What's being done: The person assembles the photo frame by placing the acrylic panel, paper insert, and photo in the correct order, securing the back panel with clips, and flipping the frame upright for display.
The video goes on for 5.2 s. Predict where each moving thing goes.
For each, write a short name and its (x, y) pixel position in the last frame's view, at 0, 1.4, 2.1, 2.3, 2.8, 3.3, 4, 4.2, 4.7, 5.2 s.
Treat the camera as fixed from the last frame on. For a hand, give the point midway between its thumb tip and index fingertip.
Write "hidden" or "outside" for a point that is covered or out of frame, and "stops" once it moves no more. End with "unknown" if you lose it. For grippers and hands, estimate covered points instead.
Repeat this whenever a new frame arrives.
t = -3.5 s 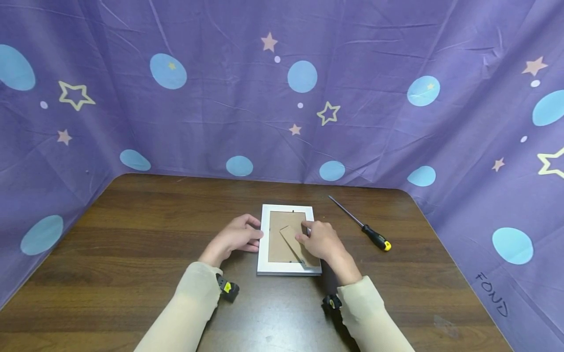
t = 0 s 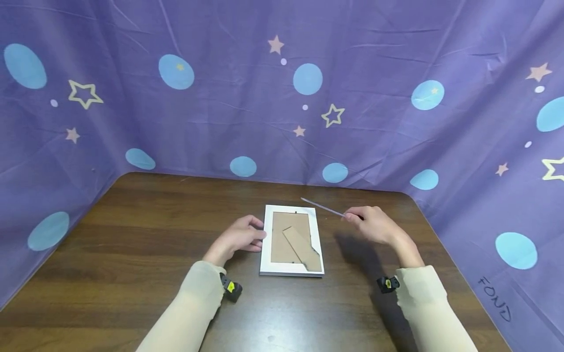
right hand: (339, 218) (335, 223) (336, 223) (336, 222) (336, 222) (334, 222) stops

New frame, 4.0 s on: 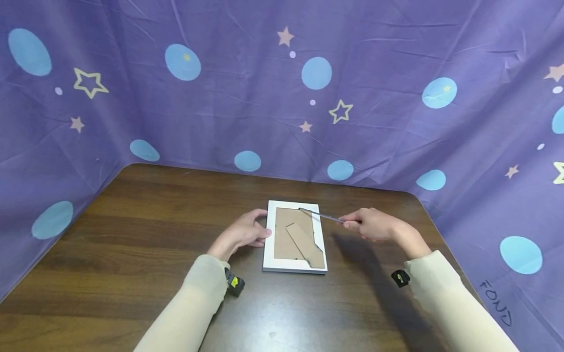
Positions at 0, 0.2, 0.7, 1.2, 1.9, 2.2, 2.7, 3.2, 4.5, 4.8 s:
black and yellow screwdriver: (341, 221) (341, 220) (344, 218) (341, 219) (338, 221) (337, 222) (340, 218) (340, 215) (332, 221) (329, 222)
right hand: (335, 224) (335, 224) (336, 223) (335, 222) (332, 225) (332, 225) (333, 219) (332, 216) (323, 219) (322, 224)

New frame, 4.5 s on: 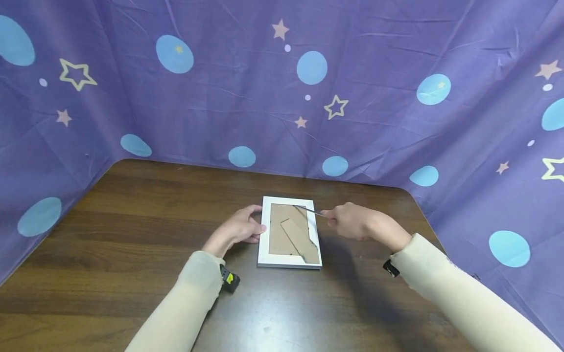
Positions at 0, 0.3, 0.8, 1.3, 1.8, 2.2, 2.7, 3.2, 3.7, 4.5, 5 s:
black and yellow screwdriver: (327, 217) (324, 218) (320, 221) (319, 224) (319, 226) (319, 229) (317, 229) (317, 231) (319, 220) (311, 228) (311, 223)
right hand: (318, 216) (316, 220) (317, 229) (318, 231) (318, 233) (320, 235) (320, 235) (318, 237) (316, 229) (307, 230) (309, 225)

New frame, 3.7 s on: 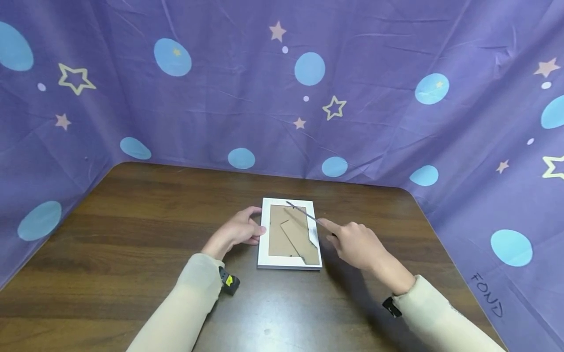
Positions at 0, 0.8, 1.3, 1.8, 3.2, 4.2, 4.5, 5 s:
black and yellow screwdriver: (319, 221) (311, 229) (310, 224) (310, 225) (311, 229) (313, 236) stops
right hand: (316, 230) (306, 231) (308, 226) (310, 227) (310, 233) (309, 242) (309, 238) (311, 236)

